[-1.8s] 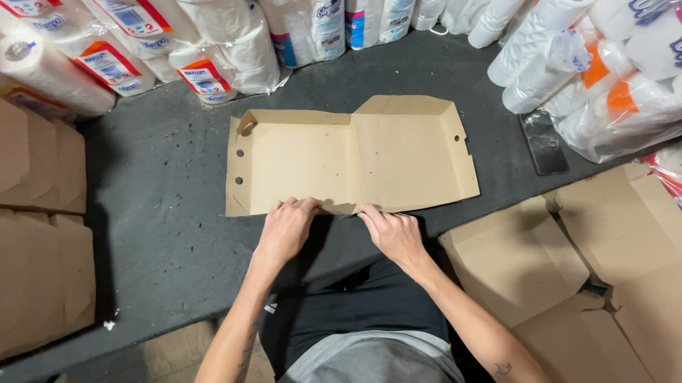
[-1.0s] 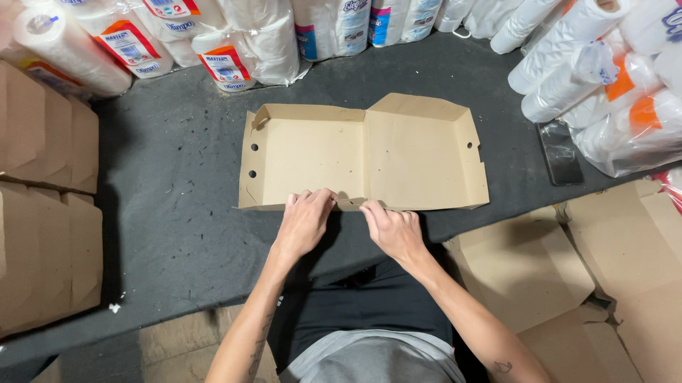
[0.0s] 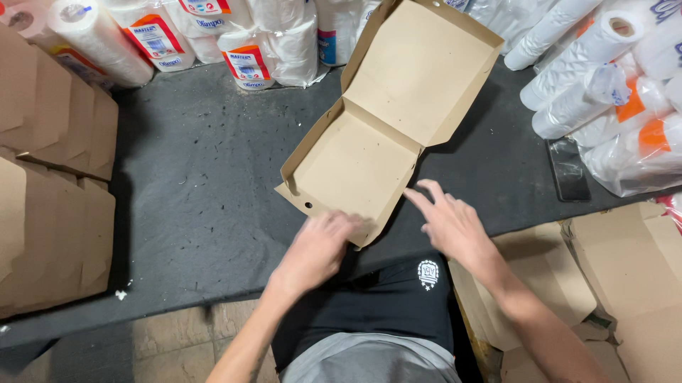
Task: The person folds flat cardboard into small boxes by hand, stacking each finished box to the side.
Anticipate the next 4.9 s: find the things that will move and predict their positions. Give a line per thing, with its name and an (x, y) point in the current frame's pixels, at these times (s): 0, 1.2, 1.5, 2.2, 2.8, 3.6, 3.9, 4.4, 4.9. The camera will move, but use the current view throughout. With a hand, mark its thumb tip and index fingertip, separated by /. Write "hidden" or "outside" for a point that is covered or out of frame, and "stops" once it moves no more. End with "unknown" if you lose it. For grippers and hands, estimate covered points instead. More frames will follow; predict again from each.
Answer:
brown cardboard box: (386, 126) (432, 139) (438, 137) (438, 137) (440, 138) (428, 187) (428, 185) (334, 203) outside
left hand: (346, 253)/(362, 228) (354, 218)/(360, 218) (365, 212)/(366, 202) (372, 216)/(375, 207) (366, 216)/(372, 214) (353, 200)/(361, 192) (381, 205)/(362, 191) (298, 266)/(249, 239) outside
right hand: (437, 226)/(413, 185) (472, 242)/(472, 241) (474, 238)/(476, 233) (460, 231)/(466, 232) (497, 139)/(500, 129) (507, 205)/(492, 196) (463, 222)/(472, 204) (380, 263)/(391, 215) (348, 296)/(337, 285)

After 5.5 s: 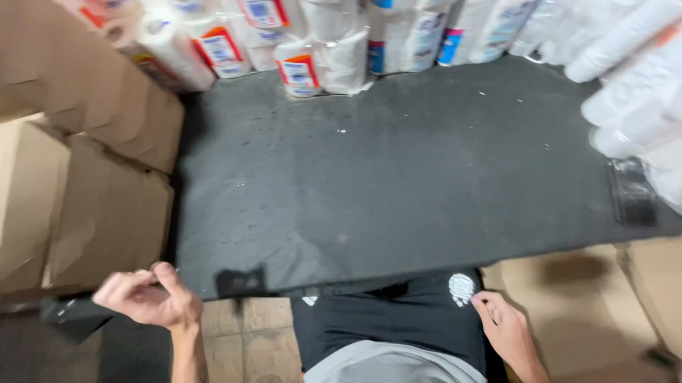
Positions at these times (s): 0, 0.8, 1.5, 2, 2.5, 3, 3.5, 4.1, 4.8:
brown cardboard box: (586, 335) (586, 335) (502, 149) (386, 165) (386, 158) (391, 157) (430, 160) (424, 153) (425, 151)
left hand: (148, 271)/(138, 285) (487, 335)/(477, 335) (476, 332)/(472, 334) (456, 339)/(448, 328) (389, 222)/(393, 209) (399, 209)/(399, 194) (361, 249)/(355, 223) (325, 230)/(330, 227) (330, 224)/(322, 222)
right hand: (472, 309)/(472, 311) outside/(614, 381) (463, 240)/(439, 237) (366, 240)/(359, 208) (442, 206)/(438, 205) (419, 209)/(421, 207) (452, 200)/(447, 210) (379, 218)/(377, 216) (380, 214)/(383, 221)

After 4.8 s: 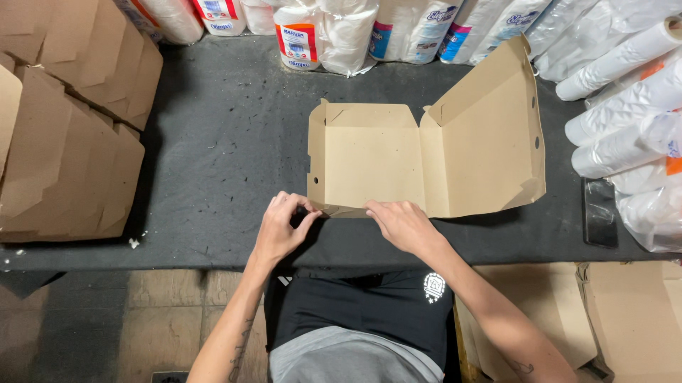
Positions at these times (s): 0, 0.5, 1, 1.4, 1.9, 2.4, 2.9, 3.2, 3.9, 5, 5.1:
brown cardboard box: (428, 154) (433, 157) (403, 176) (413, 165) (427, 173) (428, 165) (414, 163) (410, 160) (395, 145) (398, 125) (400, 123)
left hand: (318, 214)/(311, 211) (331, 214)/(324, 208) (331, 191)/(343, 190) (410, 244)/(401, 221) (421, 234)/(408, 217) (407, 238)/(402, 220) (360, 206)/(372, 203) (364, 202)/(369, 196) (343, 206)/(344, 192) (301, 211)/(306, 210) (301, 210)/(306, 211)
right hand: (371, 211)/(372, 218) (376, 220)/(374, 225) (451, 243)/(450, 247) (463, 256)/(457, 243) (485, 280)/(495, 275) (485, 265)/(490, 266) (417, 244)/(421, 226) (403, 218)/(406, 216) (389, 211)/(390, 212) (429, 241)/(433, 239) (433, 237)/(435, 235)

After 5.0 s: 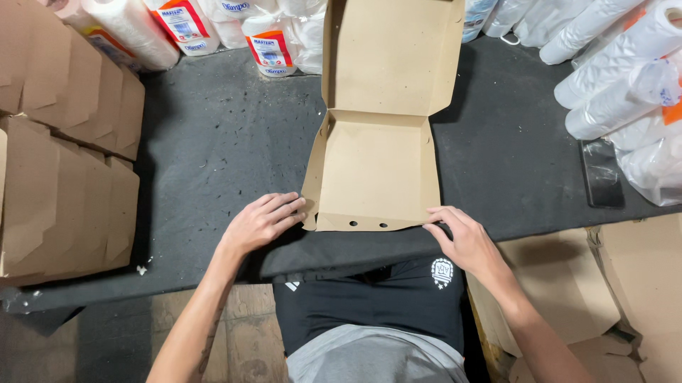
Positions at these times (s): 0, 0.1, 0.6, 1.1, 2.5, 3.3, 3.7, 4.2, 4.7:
brown cardboard box: (379, 117) (381, 115) (379, 113) (379, 113) (376, 167) outside outside hidden hidden
brown cardboard box: (565, 324) (565, 324) (565, 324) (565, 324) (565, 324) (565, 324) (565, 324) (565, 324) (593, 354)
left hand: (295, 216)/(301, 215) (294, 215)/(300, 216) (319, 208)/(320, 204) (324, 210)/(328, 200) (317, 218)/(302, 197) outside outside unknown
right hand: (428, 228)/(431, 226) (431, 224)/(433, 221) (420, 215)/(423, 214) (416, 206)/(422, 201) (420, 212)/(424, 184) (359, 280)/(354, 265) (387, 302)/(385, 289) (481, 306)/(490, 296) (522, 322)/(525, 319)

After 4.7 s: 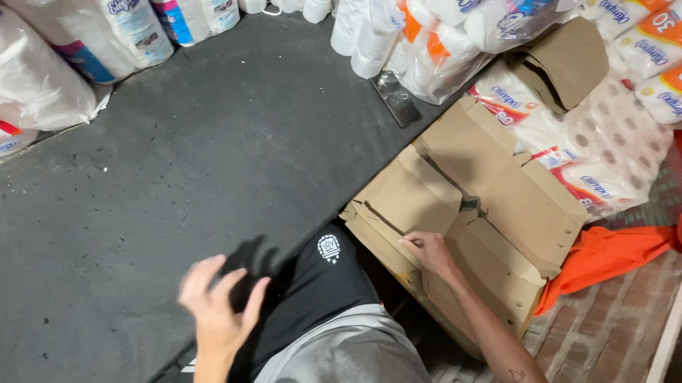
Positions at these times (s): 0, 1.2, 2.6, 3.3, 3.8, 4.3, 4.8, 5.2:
brown cardboard box: (442, 245) (59, 211) (148, 189) (161, 182) (150, 188) (154, 223) (139, 162) (205, 140)
left hand: (242, 279)/(209, 288) (292, 322)/(297, 322) (247, 225)/(229, 216) (160, 297)/(162, 292) (181, 268)/(171, 264) (175, 251)/(185, 237) (285, 210)/(263, 201) (285, 211)/(262, 213)
right hand: (401, 246)/(403, 241) (196, 231)/(146, 243) (268, 191)/(256, 192) (219, 243)/(217, 236) (235, 245)/(234, 247) (319, 212)/(319, 207) (333, 237)/(333, 205) (334, 202)/(341, 199)

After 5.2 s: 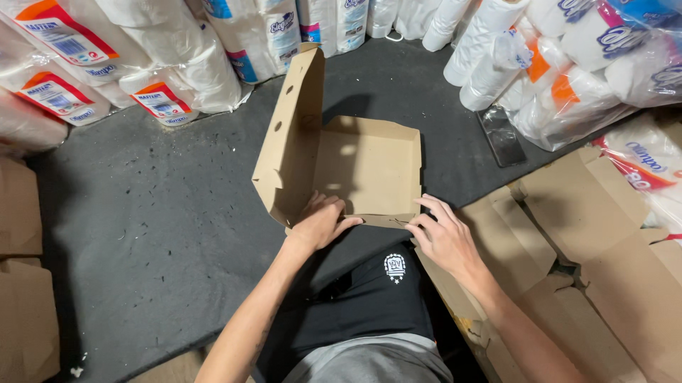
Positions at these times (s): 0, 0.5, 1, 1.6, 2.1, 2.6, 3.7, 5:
brown cardboard box: (330, 160) (320, 163) (308, 172) (306, 159) (288, 151) (291, 145) (290, 145) (302, 197)
left hand: (361, 223)/(340, 219) (299, 231)/(295, 224) (285, 225)/(288, 226) (256, 263)/(239, 258) (306, 301)/(313, 272) (258, 256)/(254, 254) (268, 256)/(266, 245) (269, 244)/(252, 234)
right hand: (410, 227)/(417, 226) (424, 205)/(427, 201) (329, 218)/(331, 215) (331, 210)/(325, 208) (386, 227)/(349, 202) (364, 231)/(372, 226) (350, 220)/(354, 210) (351, 218)/(357, 199)

